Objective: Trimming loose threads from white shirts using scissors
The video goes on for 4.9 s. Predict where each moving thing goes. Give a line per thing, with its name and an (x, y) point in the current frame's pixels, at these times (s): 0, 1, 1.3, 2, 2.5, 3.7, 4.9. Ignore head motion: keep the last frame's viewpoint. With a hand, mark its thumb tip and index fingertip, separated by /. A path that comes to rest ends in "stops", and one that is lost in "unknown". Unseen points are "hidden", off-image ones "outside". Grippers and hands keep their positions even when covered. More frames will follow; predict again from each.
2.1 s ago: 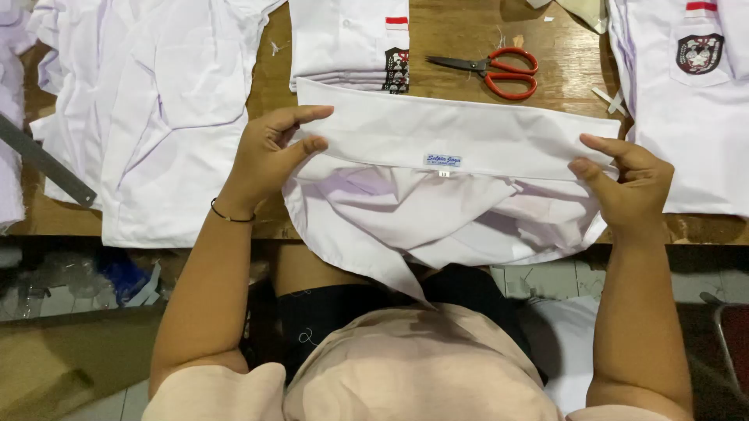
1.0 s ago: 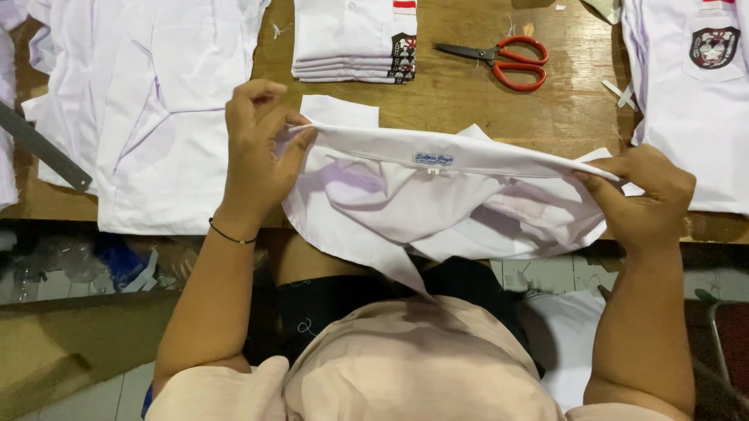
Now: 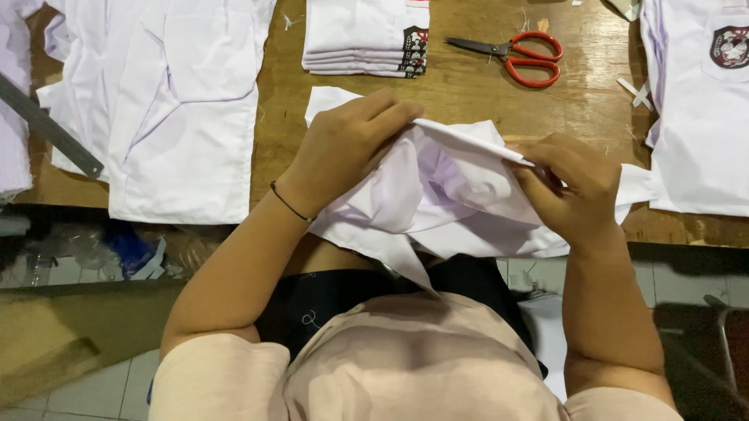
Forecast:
white shirt with flag and crest patches: (451, 193) (433, 203) (435, 199) (438, 202) (440, 199) (470, 153) (426, 201)
left hand: (410, 128)/(418, 115) (402, 163)/(412, 176) (405, 163)/(377, 162) (349, 171)/(304, 173) (398, 186)/(397, 149) (247, 63)/(261, 65) (369, 105)/(346, 122)
right hand: (516, 156)/(515, 154) (438, 191)/(437, 157) (450, 172)/(465, 168) (491, 183)/(537, 192) (472, 161)/(496, 172) (707, 100)/(708, 92) (572, 209)/(572, 212)

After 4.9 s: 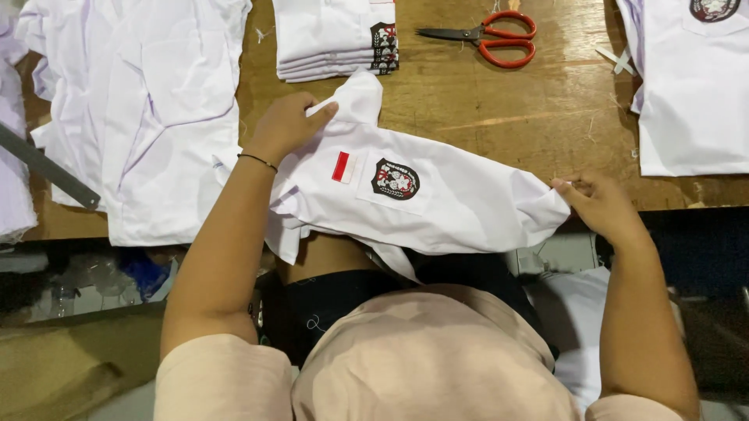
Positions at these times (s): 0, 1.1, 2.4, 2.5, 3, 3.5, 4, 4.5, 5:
white shirt with flag and crest patches: (410, 193) (408, 170) (436, 151) stops
red-handled scissors: (480, 36) (480, 36) (480, 36) (480, 36) (480, 36) (480, 36) (485, 31) (487, 11) (456, 111)
left hand: (335, 105)/(316, 124) (305, 129)/(299, 107) (304, 117)/(297, 92) (327, 143)/(327, 129) (333, 180)/(339, 173) (351, 165)/(353, 158) (487, 39)/(481, 53) (470, 28)/(487, 31) (429, 144)/(447, 132)
right hand: (556, 184)/(557, 187) (559, 127)/(585, 108) (574, 87)/(596, 67) (509, 109)/(513, 95) (408, 186)/(403, 159) (473, 83)/(475, 75) (509, 41)/(505, 17) (502, 28)/outside (464, 136)/(473, 111)

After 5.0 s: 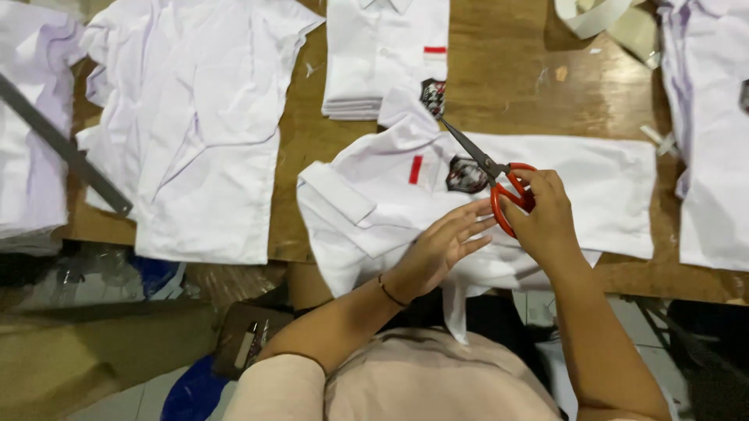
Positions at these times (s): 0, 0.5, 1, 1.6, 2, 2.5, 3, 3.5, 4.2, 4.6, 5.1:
red-handled scissors: (496, 173) (463, 247) (454, 243) (449, 246) (451, 248) (445, 256) (439, 271) (421, 278) (416, 267) (413, 260) (411, 256)
left hand: (473, 216)/(489, 199) (368, 242)/(369, 224) (339, 255)/(327, 226) (345, 234)/(337, 239) (356, 240)/(354, 235) (350, 232)/(350, 232) (357, 234)/(354, 237) (353, 233)/(353, 232) (354, 231)/(355, 229) stops
right hand: (503, 200)/(515, 175) (456, 271)/(467, 257) (447, 266)/(454, 254) (443, 270)/(450, 255) (445, 272)/(454, 257) (443, 284)/(455, 259) (444, 297)/(445, 275) (425, 311)/(439, 279) (425, 296)/(442, 265) (424, 285)/(439, 258) (427, 280)/(438, 254)

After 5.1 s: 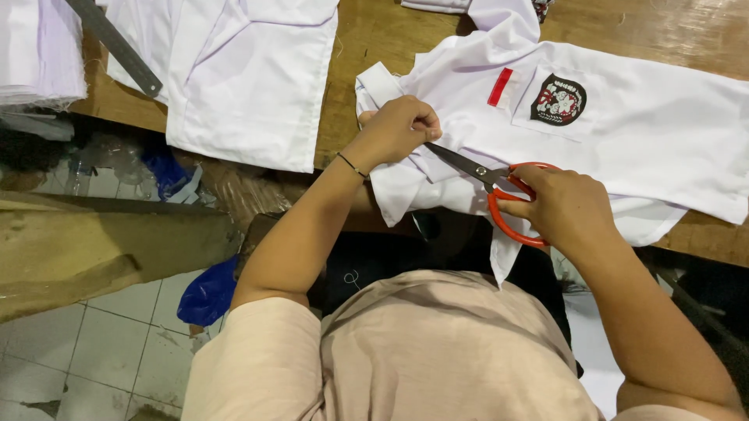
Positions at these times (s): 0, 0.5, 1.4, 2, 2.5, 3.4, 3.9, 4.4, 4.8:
white shirt with flag and crest patches: (543, 136) (546, 135) (562, 138) (560, 138) stops
red-handled scissors: (489, 178) (529, 211) (552, 201) (548, 200) (546, 200) (568, 190) (579, 189) (578, 191) (572, 194)
left hand: (439, 137)/(437, 135) (442, 119)/(442, 128) (523, 126)/(518, 133) (519, 130)/(514, 138) (507, 129)/(507, 133) (491, 120)/(486, 129) (464, 157)/(458, 172) (445, 101)/(458, 54) (507, 156)/(513, 148)
right hand: (503, 206)/(518, 182) (527, 244)/(539, 222) (555, 233)/(572, 211) (554, 231)/(566, 222) (538, 232)/(558, 205) (563, 220)/(575, 198) (558, 215)/(575, 204) (564, 216)/(575, 205) (555, 220)/(575, 205)

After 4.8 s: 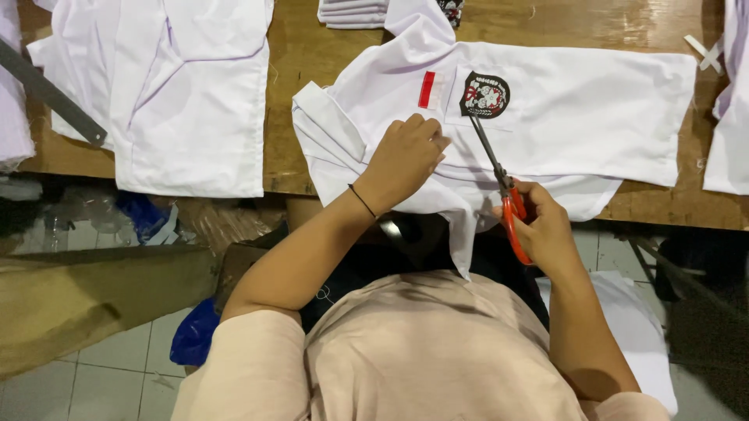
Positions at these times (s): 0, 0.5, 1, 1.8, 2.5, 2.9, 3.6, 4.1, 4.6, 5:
red-handled scissors: (504, 182) (508, 193) (502, 215) (484, 197) (474, 200) (473, 199) (478, 204) (537, 223) (563, 163) (553, 169)
left hand: (438, 156)/(442, 147) (442, 160)/(437, 164) (444, 137)/(443, 142) (448, 138)/(451, 146) (453, 162)/(450, 157) (453, 142)/(450, 147) (453, 139)/(448, 144) (471, 134)/(470, 140) (473, 162)/(473, 164) (471, 165)/(472, 169)
right hand: (492, 210)/(511, 193) (503, 221)/(514, 199) (499, 247)/(517, 216) (482, 228)/(502, 203) (474, 226)/(493, 201) (473, 226)/(494, 202) (475, 232)/(491, 207) (526, 246)/(531, 242) (534, 170)/(519, 162) (534, 186)/(541, 183)

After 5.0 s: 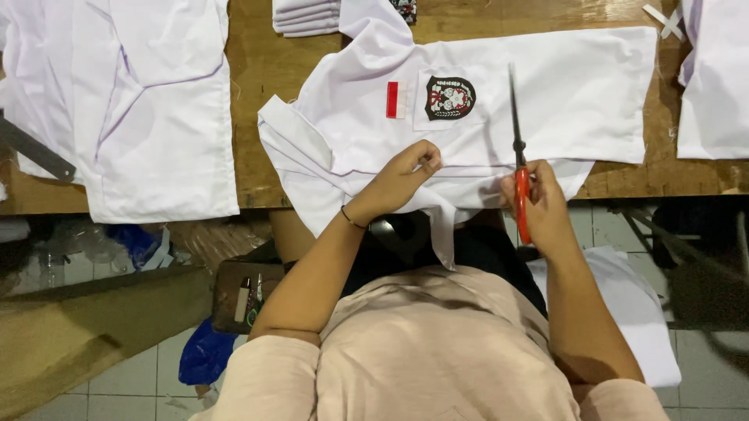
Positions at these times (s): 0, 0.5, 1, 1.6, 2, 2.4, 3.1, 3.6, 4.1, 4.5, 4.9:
red-handled scissors: (520, 157) (505, 197) (507, 200) (503, 191) (501, 189) (519, 182) (533, 197) (535, 219) (514, 219) (503, 213) (500, 213)
left hand: (438, 161)/(440, 165) (436, 159)/(436, 163) (434, 155)/(437, 160) (437, 170)/(435, 176) (440, 176)/(435, 179) (425, 161)/(424, 169) (443, 156)/(445, 159) (469, 165)/(463, 165) (476, 152)/(474, 156) stops
right hand: (502, 177)/(510, 171) (505, 223)/(528, 199) (505, 228)/(530, 202) (512, 219)/(528, 192) (509, 215)/(525, 189) (514, 211)/(530, 185) (519, 222)/(537, 207) (532, 248)/(545, 227) (514, 251)/(526, 228) (504, 239)/(513, 220) (497, 236)/(502, 218)

